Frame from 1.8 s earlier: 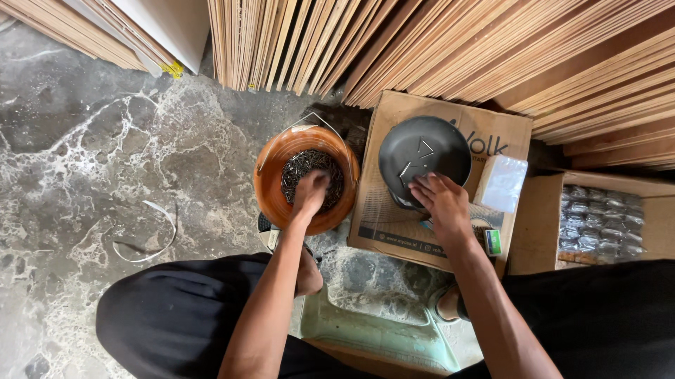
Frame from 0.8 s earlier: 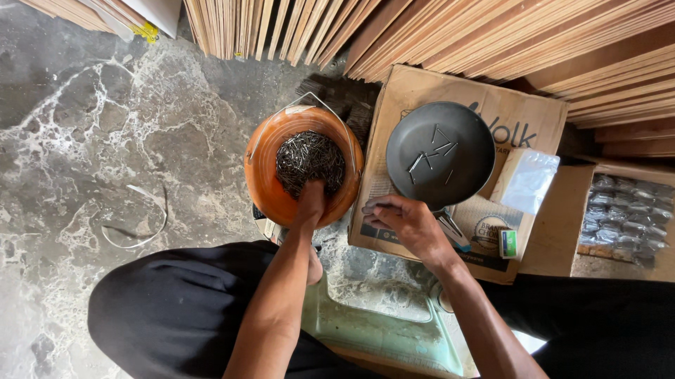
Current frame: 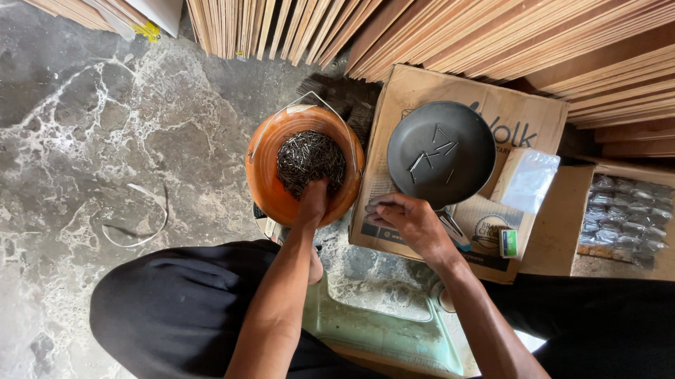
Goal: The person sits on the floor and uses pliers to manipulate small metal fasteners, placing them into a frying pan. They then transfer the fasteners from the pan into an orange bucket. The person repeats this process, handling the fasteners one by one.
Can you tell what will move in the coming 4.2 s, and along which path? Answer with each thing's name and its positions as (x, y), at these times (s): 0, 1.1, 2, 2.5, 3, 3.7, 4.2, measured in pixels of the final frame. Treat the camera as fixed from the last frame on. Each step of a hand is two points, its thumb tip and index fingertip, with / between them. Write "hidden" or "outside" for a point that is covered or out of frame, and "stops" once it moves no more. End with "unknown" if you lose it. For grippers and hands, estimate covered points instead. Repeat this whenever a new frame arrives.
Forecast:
left hand: (325, 198)/(333, 189) (314, 193)/(314, 176) (413, 187)/(410, 174) (317, 195)/(320, 176) (321, 191)/(325, 184) (329, 168)/(323, 153) (416, 195)/(440, 183)
right hand: (378, 210)/(370, 201) (375, 213)/(367, 202) (442, 178)/(431, 170) (400, 189)/(393, 180) (381, 198)/(371, 189) (383, 204)/(375, 191) (429, 178)/(416, 179)

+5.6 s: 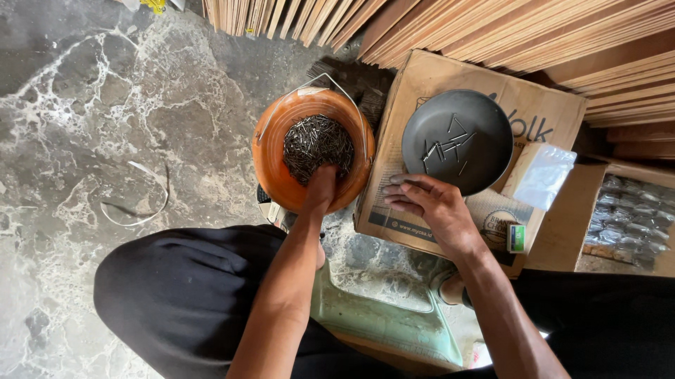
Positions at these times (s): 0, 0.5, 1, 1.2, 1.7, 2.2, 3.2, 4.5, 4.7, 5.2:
small bunch of steel nails: hidden hidden (402, 174) (411, 171) (439, 159) hidden hidden hidden hidden hidden
small bunch of steel nails: hidden hidden hidden hidden hidden hidden hidden hidden (335, 174) (431, 161)
left hand: (334, 186)/(339, 178) (332, 182)/(333, 171) (393, 197)/(403, 191) (404, 199)/(419, 197) (376, 160)/(393, 143) (327, 191)/(330, 172) (331, 185)/(338, 179) (335, 185)/(343, 176) (334, 182)/(340, 173) (409, 175)/(429, 158)
right hand: (403, 186)/(392, 178) (396, 198)/(385, 188) (407, 174)/(387, 171) (420, 167)/(408, 166) (461, 159)/(451, 153) (420, 176)/(418, 162) (406, 196)/(397, 180) (397, 200)/(389, 188) (398, 200)/(390, 187) (440, 159)/(419, 166)

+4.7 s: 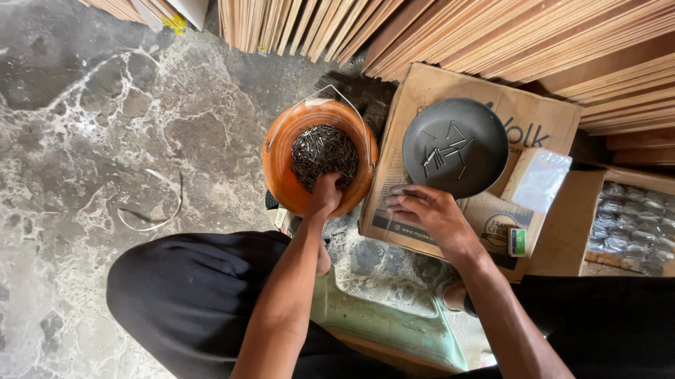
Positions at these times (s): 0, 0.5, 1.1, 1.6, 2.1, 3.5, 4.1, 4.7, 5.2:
small bunch of steel nails: (341, 181) (429, 164) hidden hidden hidden hidden hidden hidden hidden
left hand: (339, 189)/(346, 181) (408, 177)/(426, 160) (345, 161)/(347, 155) (336, 189)/(337, 174) (340, 186)/(342, 179) (331, 189)/(328, 178) (409, 199)/(415, 187) (333, 195)/(331, 182) (337, 182)/(342, 168)
right hand: (398, 200)/(390, 188) (436, 162)/(418, 170) (457, 167)/(437, 173) (412, 184)/(403, 179) (392, 195)/(383, 190) (386, 207)/(380, 200) (428, 176)/(407, 187) (448, 176)/(434, 171) (398, 196)/(387, 191)

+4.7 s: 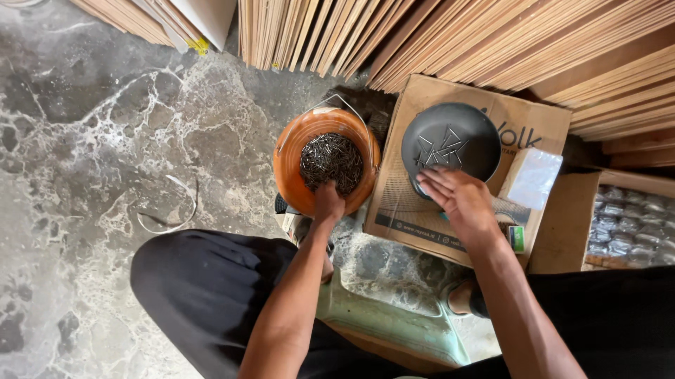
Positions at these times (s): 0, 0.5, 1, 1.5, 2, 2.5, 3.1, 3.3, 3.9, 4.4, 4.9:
small bunch of steel nails: hidden hidden hidden hidden (362, 158) (412, 175) hidden hidden hidden hidden hidden
small bunch of steel nails: hidden hidden hidden hidden hidden hidden hidden hidden hidden (340, 177) (432, 171)
left hand: (340, 200)/(338, 188) (344, 189)/(349, 176) (350, 192)/(353, 189) (343, 188)/(343, 178) (363, 166)/(362, 153) (401, 177)/(403, 165) (337, 200)/(337, 182) (341, 194)/(348, 180) (345, 195)/(346, 187) (338, 178)/(340, 172) (420, 188)/(428, 186)
right hand: (442, 169)/(431, 167) (397, 189)/(388, 187) (394, 193)/(385, 189) (384, 197)/(378, 194) (385, 188)/(381, 188) (431, 169)/(422, 166) (396, 183)/(389, 178) (386, 193)/(379, 186) (384, 195)/(378, 188) (386, 199)/(380, 190) (441, 169)/(426, 169)

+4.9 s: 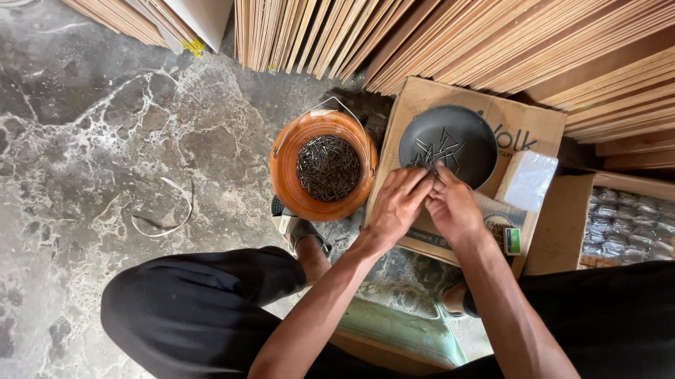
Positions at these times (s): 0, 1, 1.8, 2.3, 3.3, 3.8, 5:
left hand: (421, 187)/(430, 186) (346, 182)/(342, 170) (347, 164)/(347, 159) (331, 170)/(332, 168) (396, 167)/(391, 156) (341, 178)/(336, 169) (335, 164)/(335, 162)
right hand: (441, 169)/(427, 169) (393, 199)/(384, 188) (378, 199)/(367, 191) (374, 203)/(368, 195) (447, 166)/(430, 170) (395, 184)/(389, 173) (383, 190)/(376, 182)

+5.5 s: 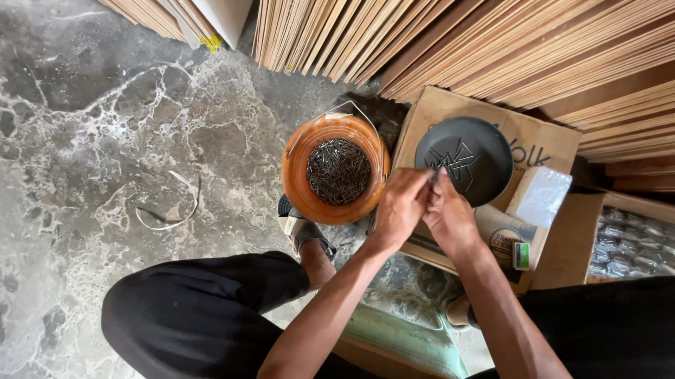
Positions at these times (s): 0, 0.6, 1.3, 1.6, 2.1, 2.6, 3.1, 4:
small bunch of steel nails: (436, 174) (451, 184) hidden hidden hidden hidden hidden hidden
small bunch of steel nails: hidden hidden hidden hidden hidden (366, 159) (435, 181) hidden
left hand: (431, 182)/(439, 179) (433, 185)/(437, 175) (357, 184)/(355, 169) (358, 178)/(358, 165) (352, 190)/(352, 177) (353, 159)/(359, 160) (425, 191)/(424, 181) (350, 182)/(350, 170)
right hand: (444, 176)/(426, 189) (463, 177)/(451, 179) (397, 202)/(389, 195) (387, 206)/(379, 199) (387, 209)/(379, 202) (391, 209)/(384, 198) (450, 176)/(435, 176) (410, 194)/(403, 184)

